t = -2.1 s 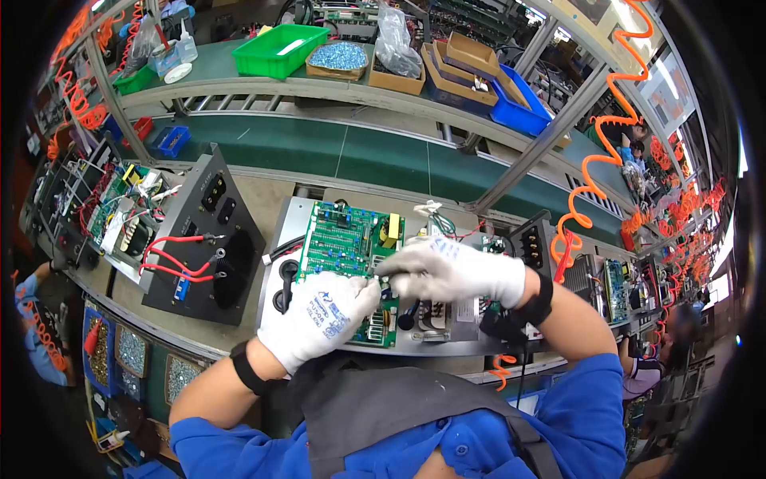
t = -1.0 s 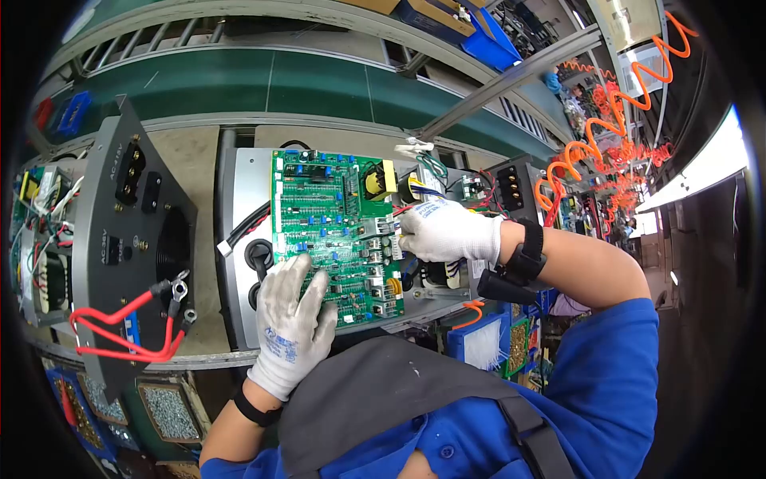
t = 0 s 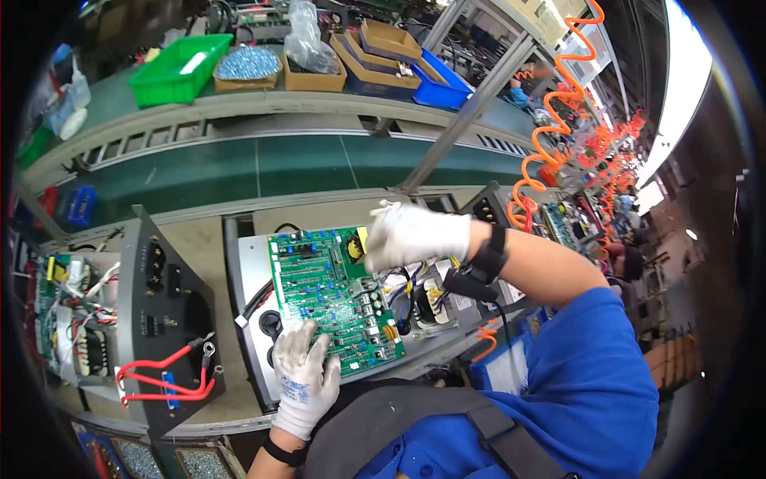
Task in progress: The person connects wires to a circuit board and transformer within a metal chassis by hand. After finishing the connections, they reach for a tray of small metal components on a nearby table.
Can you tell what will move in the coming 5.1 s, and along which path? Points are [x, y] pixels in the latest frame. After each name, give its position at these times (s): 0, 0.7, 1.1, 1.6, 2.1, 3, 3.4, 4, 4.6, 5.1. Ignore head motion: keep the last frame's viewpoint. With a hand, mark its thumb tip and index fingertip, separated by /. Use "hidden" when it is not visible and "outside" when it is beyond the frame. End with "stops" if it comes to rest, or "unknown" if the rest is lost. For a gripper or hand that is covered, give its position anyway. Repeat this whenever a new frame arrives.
white sleeved cable with connector: [385, 210] [437, 178] [423, 162] [445, 212] [431, 220] [431, 215] [432, 216] [449, 187] stops
thin green wire with connector: [408, 222] [408, 222] [406, 237] [404, 260] [383, 264] [381, 266] [384, 267] [433, 235] [439, 247] [470, 237]
left hand: [331, 362]/[327, 340] [448, 207]/[443, 196] [440, 213]/[434, 212] [377, 295]/[387, 284] [347, 289]/[352, 276] [350, 294]/[358, 279] [344, 293]/[352, 282] [414, 246]/[429, 233] [462, 225]/[456, 199] [465, 247]/[471, 215]
right hand: [374, 265]/[382, 254] [472, 149]/[465, 146] [448, 137]/[443, 132] [463, 178]/[470, 193] [468, 219]/[469, 219] [463, 221]/[464, 219] [462, 220]/[463, 220] [465, 194]/[452, 184] [504, 233]/[499, 212] [509, 220]/[495, 223]

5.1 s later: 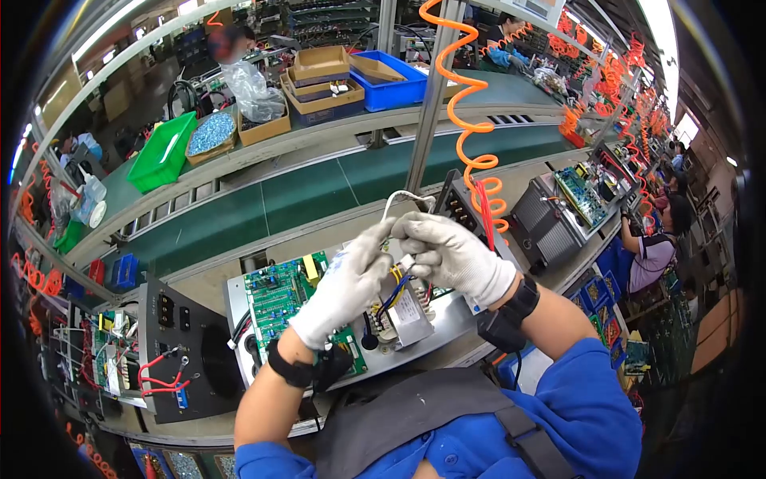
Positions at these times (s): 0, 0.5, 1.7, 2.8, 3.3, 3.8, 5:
yellow and blue wire bundle: [394, 291] [394, 291] [394, 291] [394, 291] [394, 290] [384, 275] [350, 311]
thin green wire with connector: [393, 248] [411, 232] [398, 231] [390, 235] stops
left hand: [381, 261]/[386, 224] [393, 237]/[398, 200] [293, 353]/[293, 337] [297, 353]/[296, 341] [382, 334]/[369, 320] [376, 329]/[367, 301] [353, 399]/[358, 387]
right hand: [416, 223]/[400, 230] [425, 219]/[409, 216] [425, 267]/[442, 271] [423, 269]/[434, 269] [415, 282]/[404, 267] [383, 254]/[371, 242] [364, 344]/[328, 285]

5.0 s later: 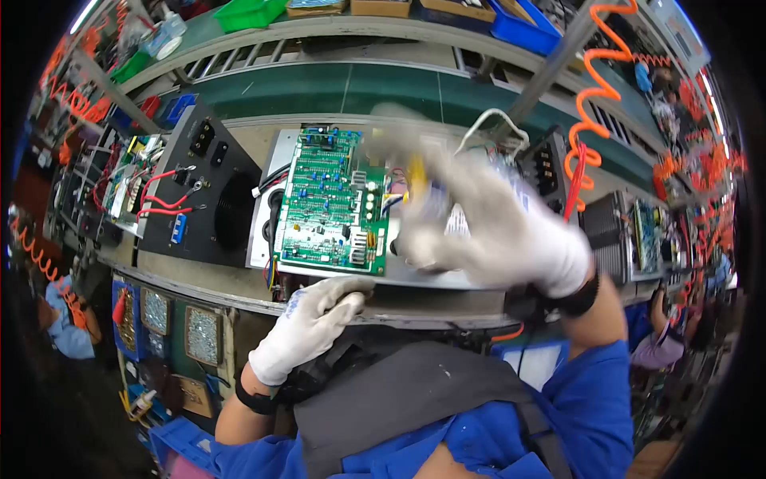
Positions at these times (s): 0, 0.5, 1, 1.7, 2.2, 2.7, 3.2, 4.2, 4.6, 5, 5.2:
yellow and blue wire bundle: [416, 180] [389, 262] [361, 269] [321, 294] [386, 231] [401, 218] [433, 213] [415, 239] stops
black cable with connector: hidden hidden hidden hidden hidden hidden hidden [542, 152] [539, 141] [415, 192] [445, 182]
left hand: [357, 296]/[368, 286] [325, 297]/[361, 283] [318, 297]/[318, 283] [305, 300]/[311, 308] [296, 238]/[288, 193] [299, 257]/[295, 214] [297, 262]/[296, 219] [292, 250]/[293, 219] [292, 247]/[294, 222] [295, 220]/[293, 171] [322, 220]/[328, 204]
right hand: [415, 225]/[404, 139] [425, 289]/[382, 305] [415, 273]/[402, 246] [322, 307]/[325, 286] [387, 237]/[400, 238] [410, 266]/[409, 253] [387, 240]/[397, 241] [522, 165]/[524, 166] [530, 134]/[533, 132] [344, 196]/[346, 183] [348, 224]/[347, 197]

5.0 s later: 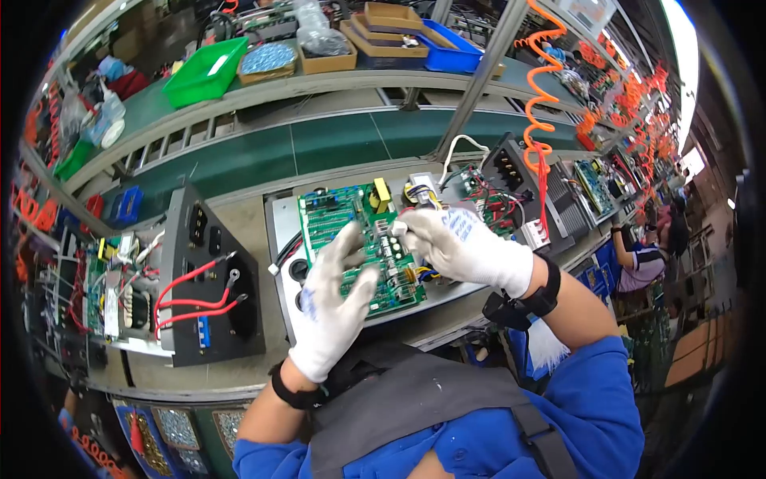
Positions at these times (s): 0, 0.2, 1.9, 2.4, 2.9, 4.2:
black cable with connector: [419, 224] [438, 208] [470, 186] stops
twisted multicolored wire harness: hidden hidden hidden hidden [596, 385] [462, 327]
left hand: [373, 274]/[354, 231] [391, 266]/[390, 252] unknown
right hand: [408, 240]/[402, 229] [409, 263]/[400, 241] unknown

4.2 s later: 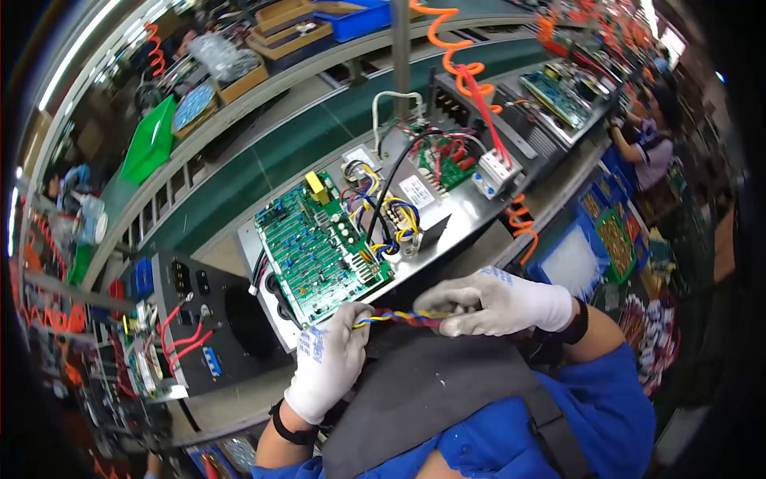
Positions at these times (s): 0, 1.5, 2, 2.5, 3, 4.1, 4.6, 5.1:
twisted multicolored wire harness: [401, 317] hidden hidden [400, 295] hidden [404, 313] [391, 309] [395, 305]
left hand: [368, 323]/[368, 312] [391, 254]/[393, 258] [396, 256]/[398, 257] [398, 266]/[390, 263] [402, 265]/[391, 265] [392, 260]/[394, 250] [390, 252]/[383, 249] [394, 264]/[391, 253]
right hand: [443, 330]/[420, 306] [404, 281]/[394, 275] [407, 270]/[399, 259] [397, 270]/[389, 265] [399, 265]/[390, 259] [420, 266]/[406, 261] [409, 278]/[403, 248] [418, 272]/[409, 256]

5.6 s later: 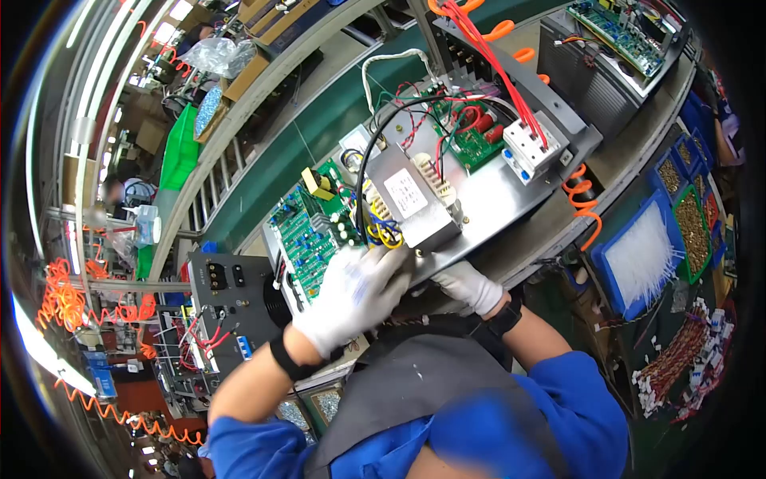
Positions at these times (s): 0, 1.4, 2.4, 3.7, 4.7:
twisted multicolored wire harness: [413, 319] hidden [369, 237] [341, 182] [340, 195]
left hand: [398, 282]/[392, 265] [388, 284]/[384, 275] [351, 179]/[345, 201] [309, 155]/[315, 144] [261, 317]/[243, 302]
right hand: [418, 274]/[409, 265] [458, 283]/[458, 257] [390, 269]/[400, 269] [315, 167]/[314, 152] [325, 188]/[344, 187]

